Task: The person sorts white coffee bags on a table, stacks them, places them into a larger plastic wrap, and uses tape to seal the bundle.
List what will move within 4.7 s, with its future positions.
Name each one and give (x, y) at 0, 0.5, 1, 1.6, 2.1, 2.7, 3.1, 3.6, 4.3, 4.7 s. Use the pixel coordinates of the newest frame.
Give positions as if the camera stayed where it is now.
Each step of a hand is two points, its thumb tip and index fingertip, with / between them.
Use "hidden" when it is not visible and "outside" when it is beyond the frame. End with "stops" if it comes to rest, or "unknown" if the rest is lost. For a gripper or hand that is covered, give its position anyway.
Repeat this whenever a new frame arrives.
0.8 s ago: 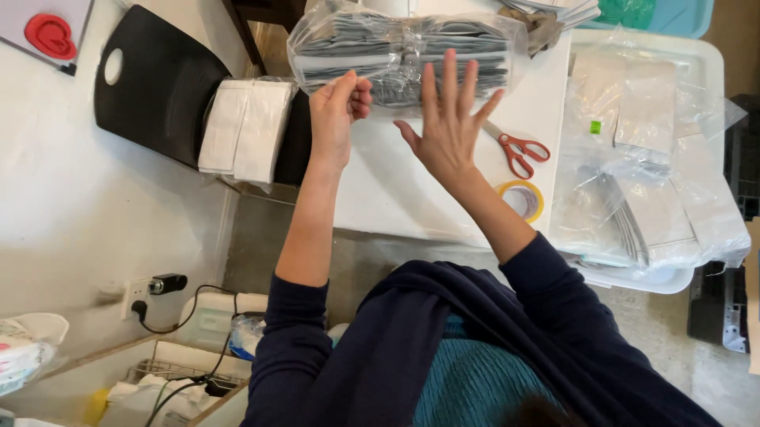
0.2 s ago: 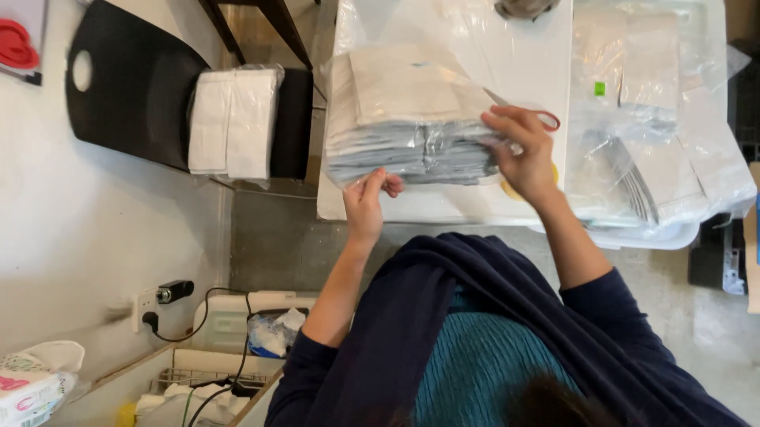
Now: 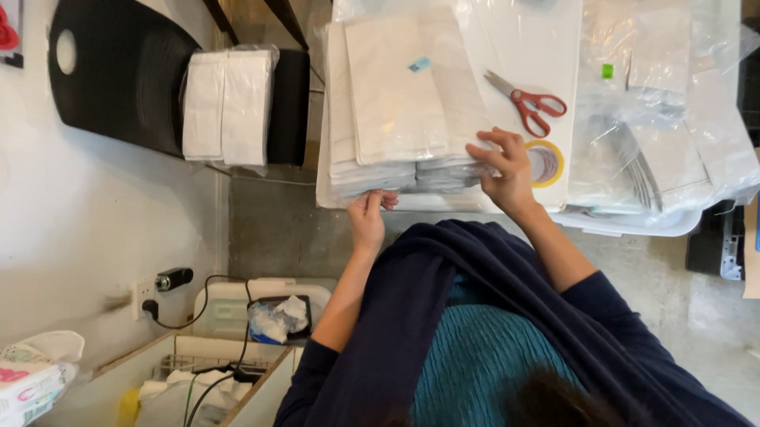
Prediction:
plastic-wrapped bundle of white coffee bags with blue label: (406, 97) (398, 109) stops
left hand: (381, 190)/(394, 197) (376, 218)/(376, 221) (351, 219)/(349, 219) (347, 214)/(346, 214) (380, 210)/(338, 188) (368, 202)/(340, 174) (357, 172)/(348, 172) (365, 168)/(351, 172) (364, 171)/(349, 175) (363, 170)/(345, 175)
right hand: (478, 160)/(468, 149) (466, 199)/(475, 172) (469, 200)/(474, 202) (475, 191)/(476, 195) (422, 206)/(426, 176) (407, 211)/(395, 185) (419, 209)/(411, 176) (417, 175)/(423, 169) (412, 178)/(432, 136) (418, 169)/(424, 137)

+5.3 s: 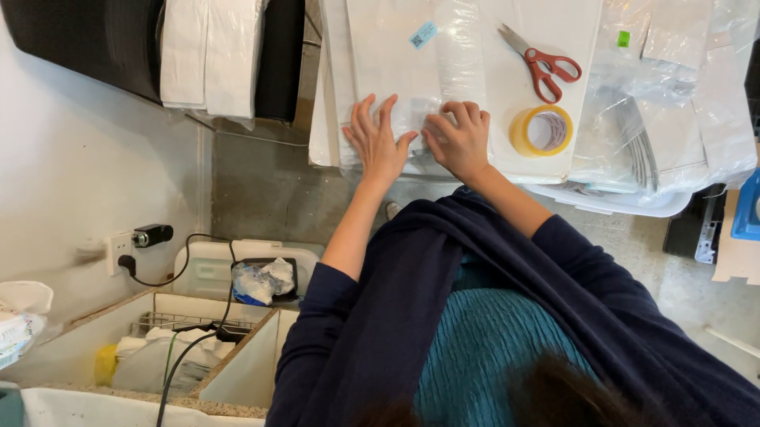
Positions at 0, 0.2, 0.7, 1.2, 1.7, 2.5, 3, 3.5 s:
plastic-wrapped bundle of white coffee bags with blue label: (404, 62) (403, 65) (403, 62) (419, 42) (433, 26) (421, 39) (409, 59) (406, 59)
left hand: (414, 134)/(394, 98) (415, 136)/(393, 98) (381, 128)/(333, 115) (373, 92)/(354, 110) (355, 38)/(364, 65) (382, 129)/(368, 127) (378, 160)/(368, 150) (363, 162)/(363, 159)
right hand: (423, 129)/(429, 121) (427, 128)/(430, 121) (477, 111)/(490, 102) (476, 79)/(478, 94) (509, 52)/(493, 86) (486, 96)/(502, 94) (473, 116)/(492, 101) (470, 115)/(488, 105)

